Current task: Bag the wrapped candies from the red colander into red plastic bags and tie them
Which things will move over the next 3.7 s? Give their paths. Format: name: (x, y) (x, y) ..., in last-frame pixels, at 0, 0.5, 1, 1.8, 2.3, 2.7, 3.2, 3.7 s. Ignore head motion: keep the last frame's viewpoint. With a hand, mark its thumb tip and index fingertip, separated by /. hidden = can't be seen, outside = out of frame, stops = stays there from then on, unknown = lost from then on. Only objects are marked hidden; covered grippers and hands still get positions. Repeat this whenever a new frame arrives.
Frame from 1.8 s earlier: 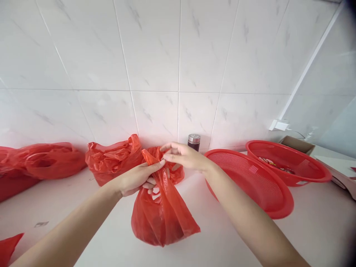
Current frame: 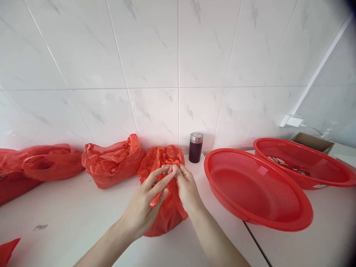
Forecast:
red plastic bag with candies: (166, 211) (176, 221) (176, 227) (178, 218) (175, 218) (175, 232) (172, 235) (170, 234)
left hand: (163, 189)/(176, 172) (160, 209)/(170, 197) (172, 205)/(170, 220) (170, 198)/(170, 208) (168, 195)/(173, 198) (159, 216)/(164, 225) (149, 220)/(151, 217) (134, 221)/(142, 244)
right hand: (175, 163)/(169, 170) (185, 161)/(179, 166) (181, 197)/(178, 189) (181, 198)/(182, 188) (187, 189)/(184, 195) (192, 185)/(194, 196) (189, 188)/(190, 198) (190, 187)/(188, 199)

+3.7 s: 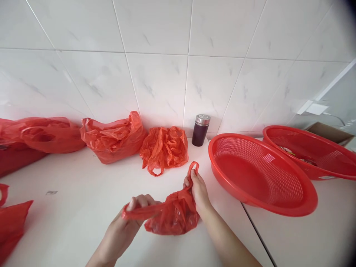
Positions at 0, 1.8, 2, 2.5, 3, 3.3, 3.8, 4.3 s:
red plastic bag with candies: (172, 214) outside (31, 230) stops
red plastic bag: hidden hidden hidden hidden (175, 139) (184, 138) (186, 152) (180, 156)
left hand: (136, 196)/(143, 217) (35, 228)/(39, 218) (87, 227)/(93, 218) (167, 162)/(166, 151) (167, 164)/(166, 155) (166, 158)/(165, 150) (175, 155)/(179, 156) (163, 158)/(156, 161)
right hand: (192, 168)/(190, 179) (182, 181)/(182, 178) (181, 181)/(181, 178) (182, 181)/(177, 176) (176, 147)/(175, 142) (201, 145)/(201, 139) (204, 146)/(204, 144) (217, 144)/(215, 139)

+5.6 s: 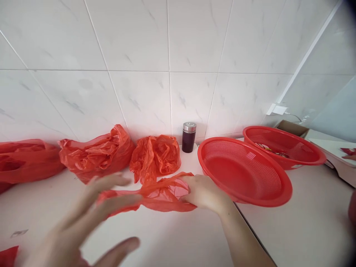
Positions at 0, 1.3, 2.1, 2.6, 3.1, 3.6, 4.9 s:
red plastic bag: (159, 195) (179, 240) (177, 235) (180, 234) (197, 233) (208, 225) (189, 237)
red plastic colander: (284, 147) (284, 147) (284, 147) (284, 147) (284, 147) (284, 141) (229, 175)
left hand: (137, 225)/(139, 194) (151, 241)/(146, 260) (153, 227)/(167, 211) (141, 252)/(171, 224) (169, 248)/(184, 227) (181, 211)/(187, 200) (156, 232)/(157, 220)
right hand: (184, 198)/(173, 184) (204, 256)/(190, 229) (197, 239)/(191, 252) (204, 250)/(182, 216) unknown

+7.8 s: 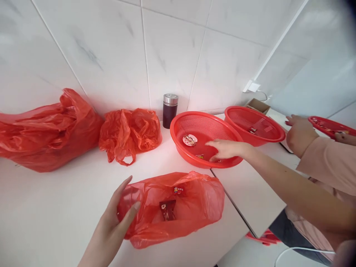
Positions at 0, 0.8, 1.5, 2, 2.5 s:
red plastic bag: (172, 208) (170, 209) (167, 212) (169, 206) (170, 206)
handful of red and yellow wrapped candies: (201, 156) (203, 154) (152, 198) (149, 209) (149, 209)
left hand: (137, 196)/(130, 178) (128, 193)/(112, 175) (128, 197)/(128, 197) (127, 198)/(127, 196) (126, 195)/(126, 195)
right hand: (210, 159)/(206, 145) (207, 159)/(201, 155) (162, 200)/(152, 199) unknown

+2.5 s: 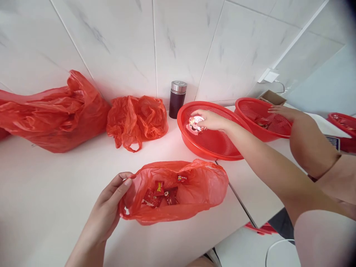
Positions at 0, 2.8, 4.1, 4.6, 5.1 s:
red plastic bag: (175, 191) (183, 201) (146, 175) (139, 158) (142, 159)
right hand: (195, 124)/(190, 115) (249, 103)/(261, 81) (145, 134)/(141, 139) (161, 126)/(166, 134) (149, 146)/(155, 148)

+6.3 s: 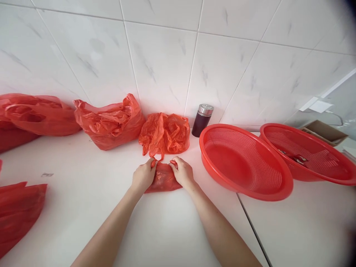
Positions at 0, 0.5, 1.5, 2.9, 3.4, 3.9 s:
red plastic bag: (163, 178) (160, 178) (159, 178) (114, 193) outside outside
left hand: (155, 162)/(156, 166) (151, 161)/(150, 167) (144, 162)/(146, 167) (111, 184)/(104, 187) outside unknown
right hand: (171, 164)/(171, 164) (172, 163)/(172, 163) (175, 158)/(177, 162) (184, 157)/(186, 153) (180, 160)/(182, 157) (179, 160)/(180, 158)

